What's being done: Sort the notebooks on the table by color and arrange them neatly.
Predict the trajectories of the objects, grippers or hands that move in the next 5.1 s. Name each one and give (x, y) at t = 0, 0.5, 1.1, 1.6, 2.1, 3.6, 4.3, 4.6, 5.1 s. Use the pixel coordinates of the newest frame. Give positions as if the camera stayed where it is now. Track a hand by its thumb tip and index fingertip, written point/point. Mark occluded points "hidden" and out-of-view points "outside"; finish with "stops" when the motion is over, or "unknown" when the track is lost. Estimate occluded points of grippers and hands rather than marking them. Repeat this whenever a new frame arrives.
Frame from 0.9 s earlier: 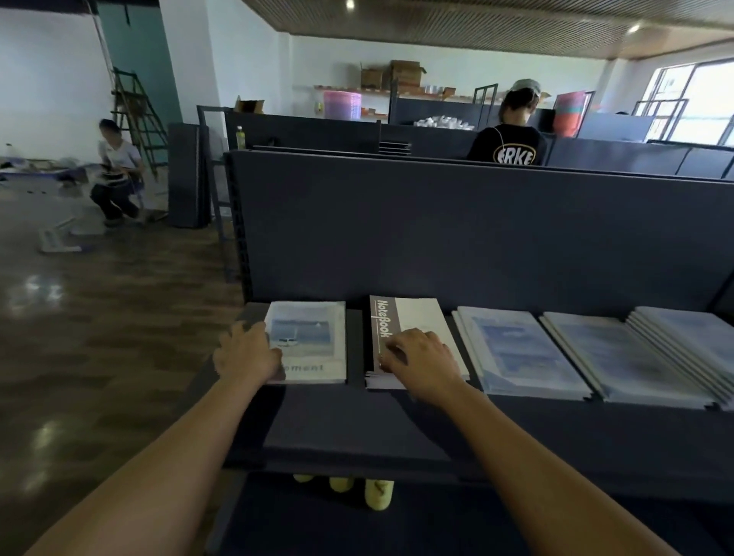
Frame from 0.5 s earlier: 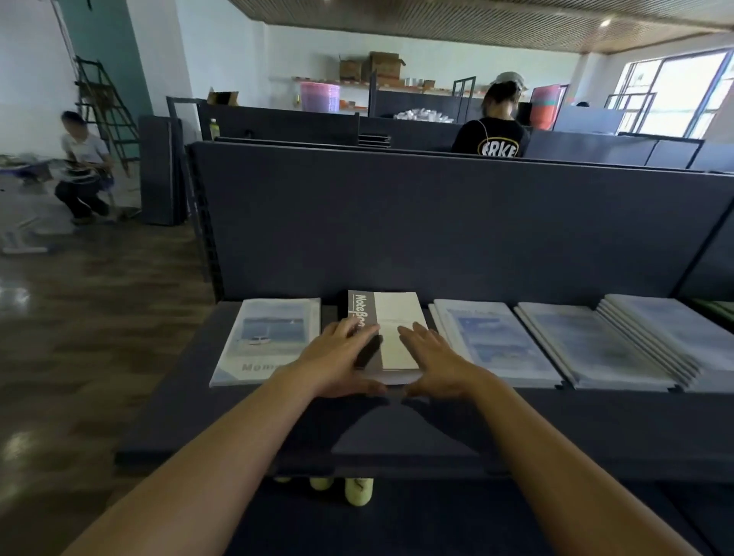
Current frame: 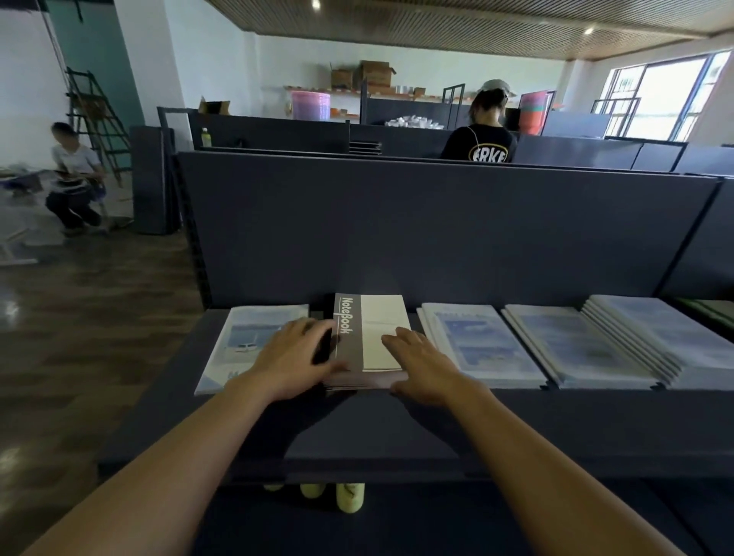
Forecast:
stack of grey and cream notebooks: (369, 337) (369, 337) (345, 333) (345, 333) (345, 333) (345, 333) hidden hidden hidden
thin stack of blue and white picture notebooks: (479, 343) (479, 343) (470, 342) (467, 343) (459, 338) (459, 338) (459, 338) hidden hidden
left hand: (350, 364)/(339, 316) (264, 387)/(281, 349) (468, 331)/(448, 318) (468, 333)/(444, 314) (590, 389)/(570, 357) outside outside outside outside
right hand: (388, 382)/(383, 329) (388, 382)/(382, 331) (493, 347)/(501, 319) (502, 333)/(509, 303) (574, 344)/(594, 324) outside outside outside outside

